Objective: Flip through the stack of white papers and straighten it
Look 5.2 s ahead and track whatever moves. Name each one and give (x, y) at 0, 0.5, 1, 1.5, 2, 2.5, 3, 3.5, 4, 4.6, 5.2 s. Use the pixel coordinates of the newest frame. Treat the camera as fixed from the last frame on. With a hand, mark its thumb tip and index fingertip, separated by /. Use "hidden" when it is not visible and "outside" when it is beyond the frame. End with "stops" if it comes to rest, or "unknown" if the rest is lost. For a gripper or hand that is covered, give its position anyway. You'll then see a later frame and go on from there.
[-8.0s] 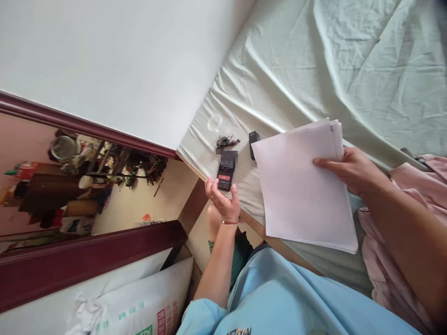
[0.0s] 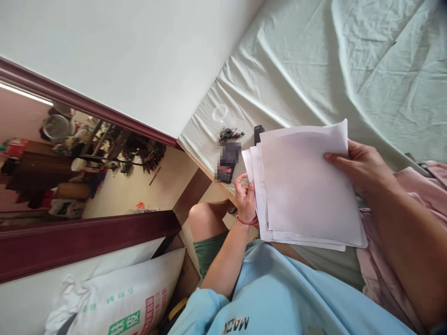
stack of white papers: (306, 184) (305, 182) (306, 182) (303, 187) (307, 187) (308, 181) (310, 181) (314, 174) (319, 184) (319, 182) (311, 183)
left hand: (253, 181)/(248, 176) (250, 182)/(250, 177) (255, 184)/(257, 184) (260, 185)/(255, 189) (253, 182)/(253, 189) (253, 182)/(247, 176) (251, 182)/(246, 176) (252, 182)/(249, 178) stops
right hand: (322, 157)/(320, 146) (326, 153)/(326, 144) (324, 154)/(323, 145) (324, 160)/(323, 159) (333, 157)/(332, 157) (346, 152)/(343, 151) (341, 153)/(338, 152) (344, 150)/(349, 141) (351, 152)/(352, 152) (349, 153)/(349, 153) (337, 155)/(335, 156)

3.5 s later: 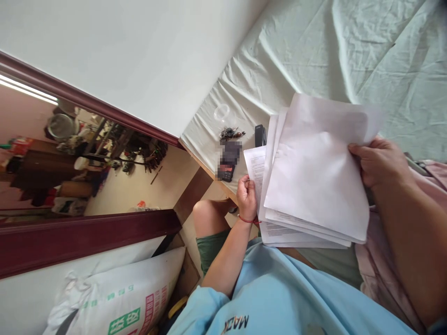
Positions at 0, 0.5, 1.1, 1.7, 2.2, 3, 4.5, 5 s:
stack of white papers: (313, 173) (318, 183) (318, 181) (310, 182) (306, 183) (303, 187) (297, 195) (325, 183)
left hand: (252, 180)/(250, 177) (253, 181)/(251, 177) (253, 180)/(252, 180) (251, 180)/(252, 178) (252, 181)/(256, 187) (255, 182)/(256, 193) (256, 180)/(256, 190) unknown
right hand: (342, 149)/(347, 141) (349, 152)/(350, 152) (348, 153)/(348, 152) (336, 154)/(334, 155) (327, 156)/(327, 158) unknown

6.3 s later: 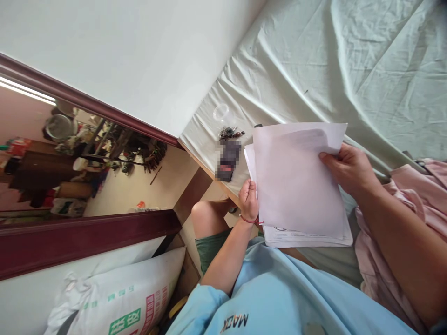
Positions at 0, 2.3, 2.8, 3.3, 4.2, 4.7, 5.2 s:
stack of white papers: (299, 182) (296, 195) (298, 196) (304, 189) (301, 197) (296, 196) (304, 199)

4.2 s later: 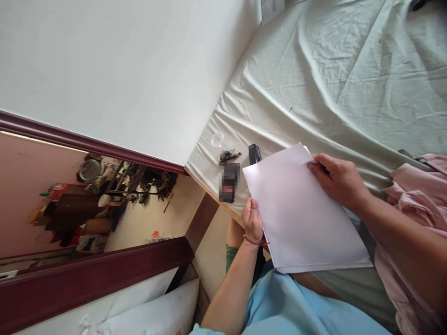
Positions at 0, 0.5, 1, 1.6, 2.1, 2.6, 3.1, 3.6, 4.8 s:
stack of white papers: (302, 211) (298, 210) (305, 213) (326, 227) (317, 227) (305, 223) (300, 222) (303, 227) (303, 217)
right hand: (310, 166)/(311, 170) (307, 166)/(311, 152) (307, 168)/(302, 166) (307, 167)/(293, 160) (308, 162)/(303, 147) (307, 165)/(304, 170) (307, 171)/(305, 174) (310, 172)/(317, 178) (311, 165)/(308, 168)

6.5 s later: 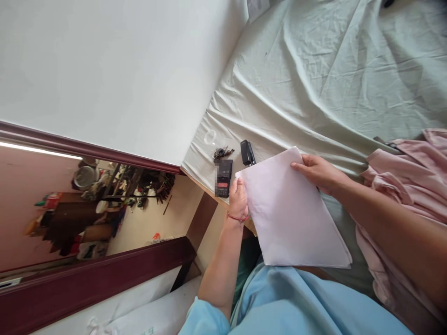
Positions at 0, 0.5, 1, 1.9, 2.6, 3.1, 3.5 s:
stack of white papers: (291, 210) (295, 219) (296, 222) (294, 211) (299, 203) (300, 202) (297, 199)
left hand: (242, 176)/(246, 178) (245, 178)/(250, 189) (244, 180)/(244, 170) (240, 176)/(240, 173) (247, 171)/(243, 170) (249, 168)/(243, 166) (246, 167)/(241, 164)
right hand: (289, 165)/(286, 166) (295, 158)/(290, 158) (296, 160)/(287, 162) (292, 162)/(291, 164) (301, 161)/(301, 169) (303, 159)/(301, 167) (304, 158)/(301, 165)

